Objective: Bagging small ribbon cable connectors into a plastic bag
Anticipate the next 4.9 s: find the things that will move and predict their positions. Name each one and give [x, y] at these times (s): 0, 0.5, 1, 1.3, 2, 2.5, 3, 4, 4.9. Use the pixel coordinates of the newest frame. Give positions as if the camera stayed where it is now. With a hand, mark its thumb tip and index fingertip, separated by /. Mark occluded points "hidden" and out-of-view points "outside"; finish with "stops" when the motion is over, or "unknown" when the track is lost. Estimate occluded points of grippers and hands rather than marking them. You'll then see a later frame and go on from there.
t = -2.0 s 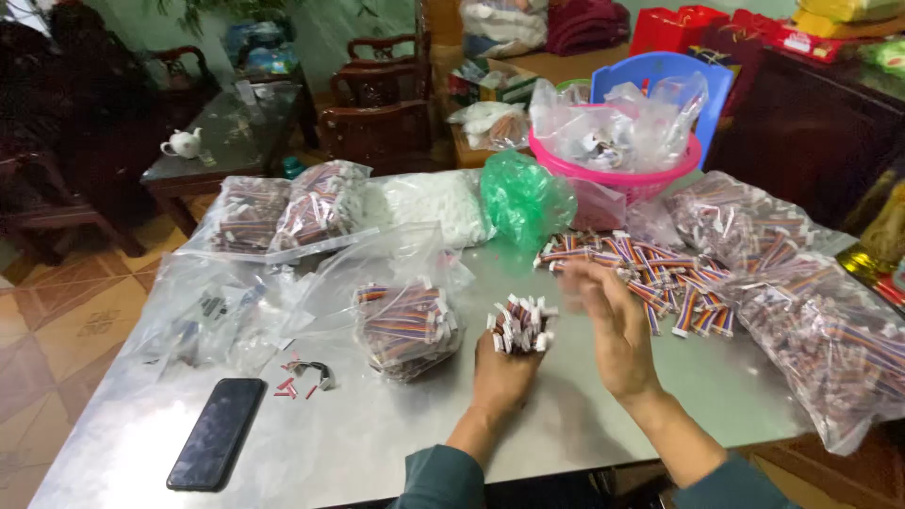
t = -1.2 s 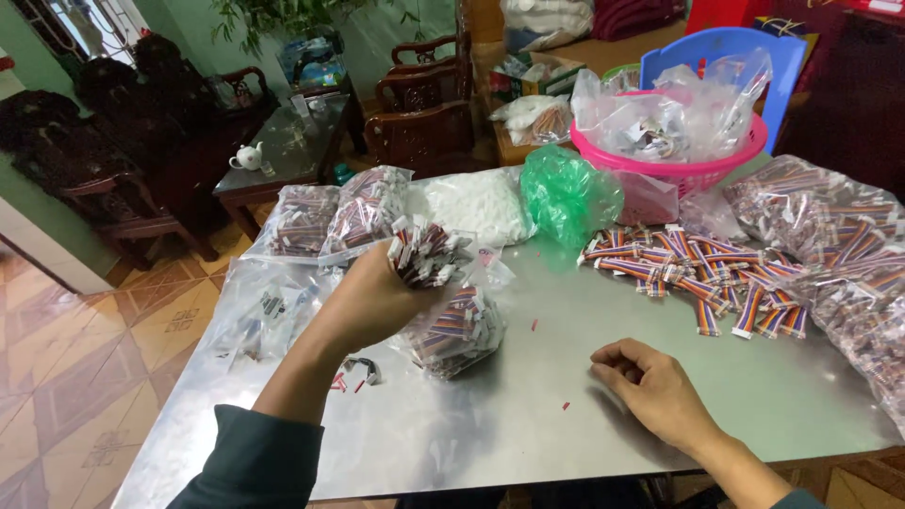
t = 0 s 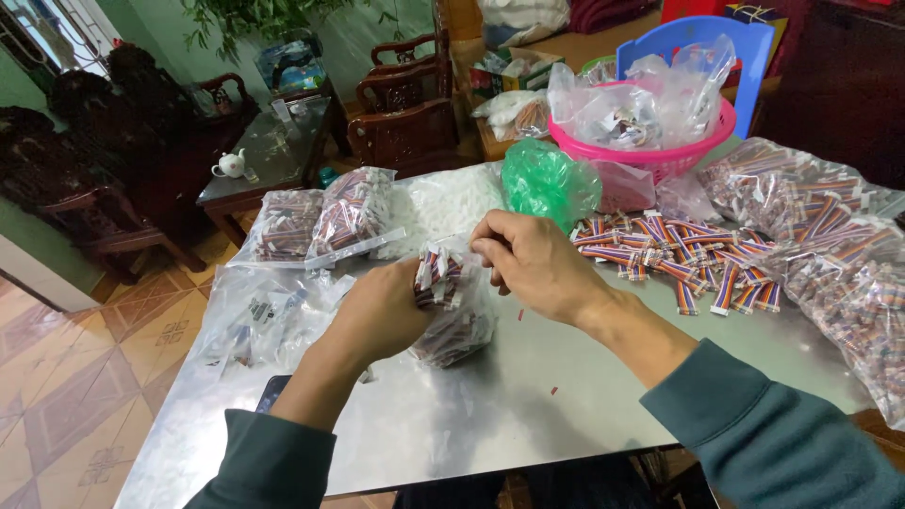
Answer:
open clear zip bag of ribbon cables: [455, 320] [446, 331] [455, 326] [454, 321] [456, 323] [445, 318] [452, 300] [456, 312] [461, 312]
bundle of ribbon cable connectors: [441, 279] [446, 266] [462, 275] [459, 273] [464, 276] hidden hidden hidden hidden
left hand: [429, 310]/[426, 298] [458, 302]/[444, 293] [456, 308]/[440, 274] [460, 309]/[442, 267] [442, 302]/[431, 291] [443, 287]/[451, 284] [382, 273]/[392, 242] [464, 356]/[426, 310] [457, 354]/[412, 294]
right hand: [482, 243]/[477, 256] [460, 305]/[465, 313] [483, 309]/[489, 316] [486, 293]/[495, 300] [486, 295]/[497, 300] [468, 288]/[474, 296] [506, 247]/[501, 250] [468, 265]/[466, 270] [445, 312]/[445, 286]

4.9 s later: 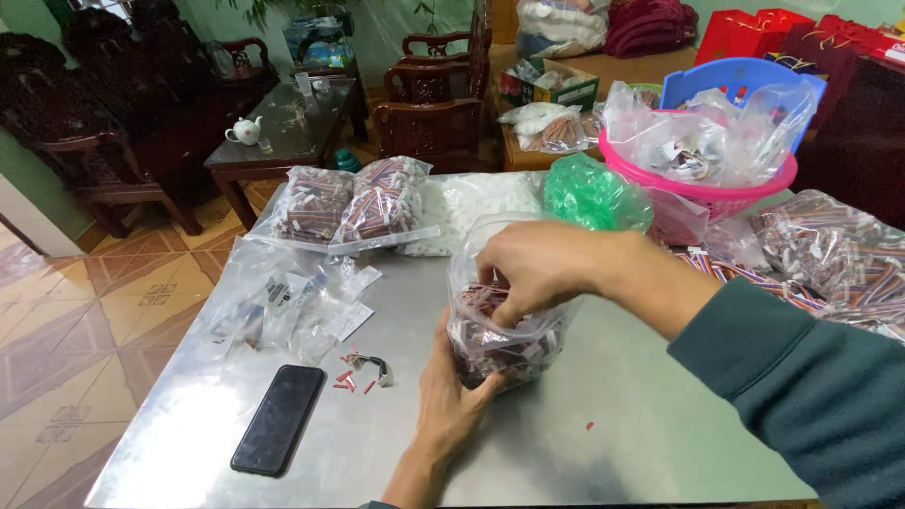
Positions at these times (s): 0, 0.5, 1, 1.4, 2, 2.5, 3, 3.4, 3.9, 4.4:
open clear zip bag of ribbon cables: [509, 325] [504, 326] [502, 321] [500, 322] [494, 311] [492, 306] [476, 305] [475, 306] [474, 305] [478, 314]
bundle of ribbon cable connectors: hidden hidden hidden hidden [666, 277] [645, 288] [618, 335] [606, 342] stops
left hand: [508, 372]/[460, 299] [508, 366]/[459, 302] [507, 366]/[457, 304] [501, 361]/[449, 306] [510, 369]/[452, 306] [516, 373]/[451, 316] [493, 364]/[426, 309] [502, 363]/[437, 308] [502, 361]/[441, 310] [514, 380]/[405, 306]
right hand: [500, 325]/[498, 296] [500, 307]/[484, 313] [504, 301]/[491, 294] [517, 291]/[493, 293] [670, 255]/[675, 242] [637, 317]/[636, 281] [646, 335]/[630, 297] [570, 297]/[575, 273] [577, 255]/[581, 259] [606, 378]/[590, 331]

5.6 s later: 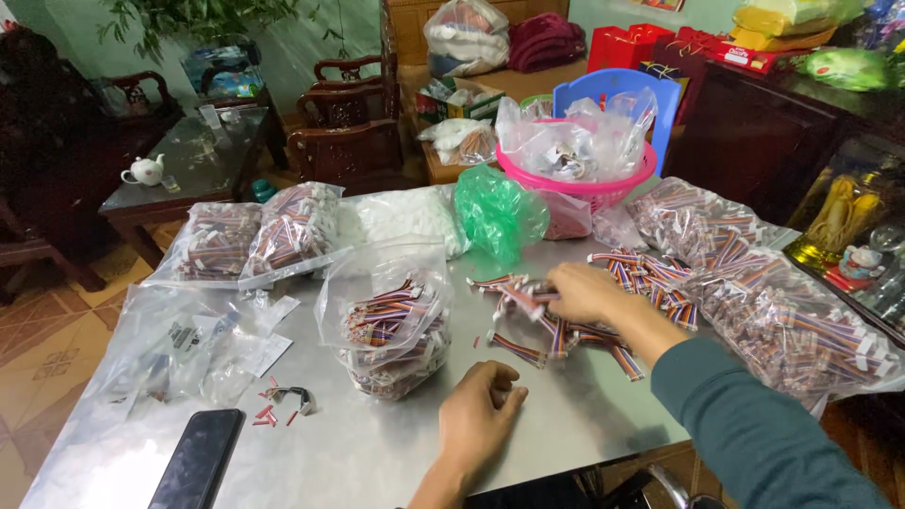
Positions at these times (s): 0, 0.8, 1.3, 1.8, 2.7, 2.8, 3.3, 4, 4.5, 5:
bundle of ribbon cable connectors: [534, 308] [498, 336] [474, 342] [474, 345] [483, 313] [479, 310] [475, 315] [469, 322] stops
left hand: [520, 393]/[514, 384] [538, 339]/[528, 324] [499, 330]/[494, 356] [501, 333]/[496, 353] [508, 306]/[483, 306] [501, 298]/[489, 307] [485, 291]/[488, 309] [481, 311]/[497, 331] [501, 310]/[497, 324] [495, 313]/[515, 331]
right hand: [557, 305]/[559, 297] [533, 359]/[504, 337] [508, 331]/[486, 264] [505, 305]/[503, 287] [507, 293]/[503, 291] [510, 298]/[506, 301] [494, 338]/[487, 319] [565, 289]/[580, 293] [505, 345]/[497, 333] [593, 336]/[623, 319]

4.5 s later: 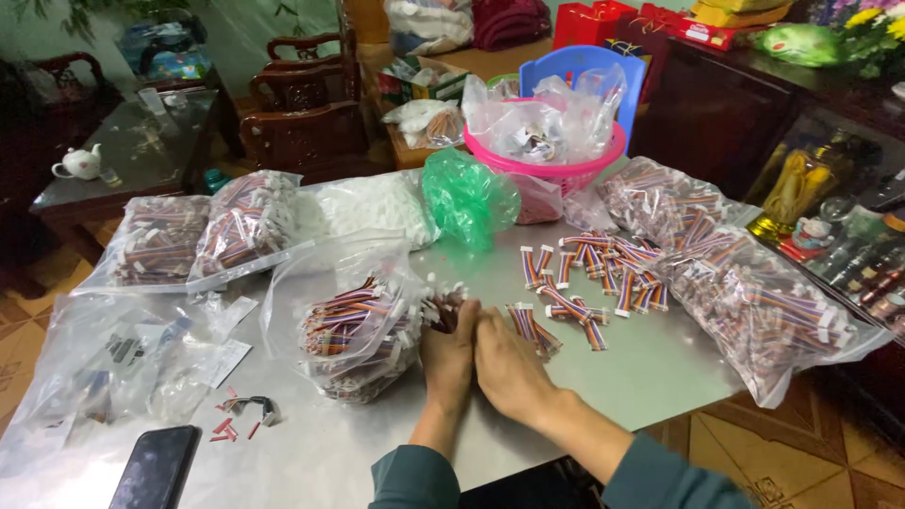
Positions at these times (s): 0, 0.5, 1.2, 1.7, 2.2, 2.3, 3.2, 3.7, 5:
bundle of ribbon cable connectors: [445, 308] [447, 316] [455, 329] [449, 320] [459, 314] [462, 313] [464, 319] [474, 317] [462, 309]
left hand: [474, 302]/[470, 316] [467, 305]/[488, 322] [478, 317]/[471, 328] [479, 318]/[481, 342] [486, 313]/[483, 335] [502, 315]/[489, 325] [483, 306]/[479, 316] [502, 307]/[496, 314] [491, 294]/[477, 312]
right hand: [478, 338]/[470, 326] [567, 323]/[595, 304] [505, 345]/[544, 318] [523, 332]/[526, 324] [529, 312]/[525, 305] [513, 321]/[504, 317] [499, 332]/[490, 325] [527, 286]/[503, 284] [511, 310]/[517, 293]

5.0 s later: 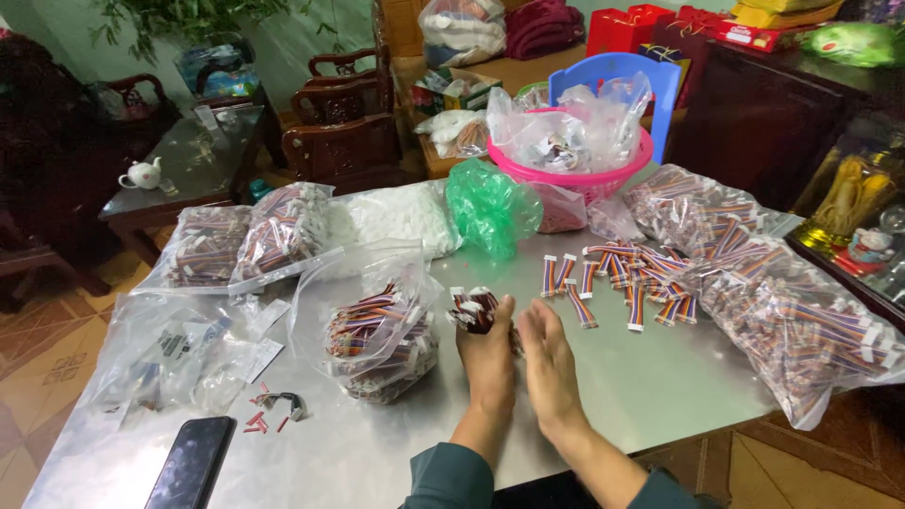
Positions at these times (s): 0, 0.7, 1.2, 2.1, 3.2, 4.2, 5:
open clear zip bag of ribbon cables: [375, 328] [375, 328] [375, 328] [375, 328] [390, 343] [397, 338] [385, 305]
bundle of ribbon cable connectors: [478, 314] [487, 322] [490, 328] [385, 282] [410, 286] hidden hidden
left hand: [507, 300]/[493, 317] [533, 332]/[501, 322] [505, 362]/[505, 342] [379, 313]/[361, 317] [383, 306]/[381, 285] [411, 328]/[417, 294] [399, 371]/[372, 349]
right hand: [525, 316]/[534, 299] [492, 345]/[517, 251] [486, 366]/[491, 285] [501, 346]/[490, 332] [434, 287]/[435, 295] [461, 273]/[460, 278] [448, 228]/[422, 220]

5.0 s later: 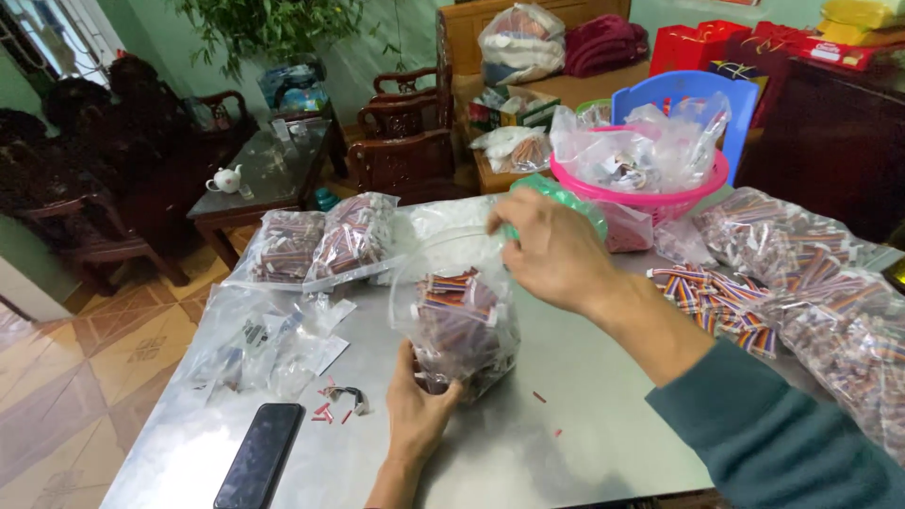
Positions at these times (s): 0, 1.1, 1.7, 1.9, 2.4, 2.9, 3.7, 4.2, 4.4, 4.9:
open clear zip bag of ribbon cables: [455, 314] [445, 335] stops
pile of loose ribbon cable connectors: [711, 304] [711, 304] [692, 307] [666, 316] [607, 314] [603, 320] [586, 310] stops
left hand: [461, 380]/[436, 356] [466, 377]/[412, 329] [475, 384]/[390, 331] [471, 384]/[391, 331] [467, 395]/[375, 343] [449, 406]/[366, 366] [442, 399]/[378, 366] [445, 393]/[381, 357] [442, 392]/[380, 356] [437, 390]/[376, 356]
right hand: [521, 245]/[496, 235] [436, 349]/[420, 290] [636, 311]/[663, 280] [650, 318]/[681, 289] [653, 334]/[661, 306] [617, 318]/[671, 312] [666, 295]/[684, 303] unknown

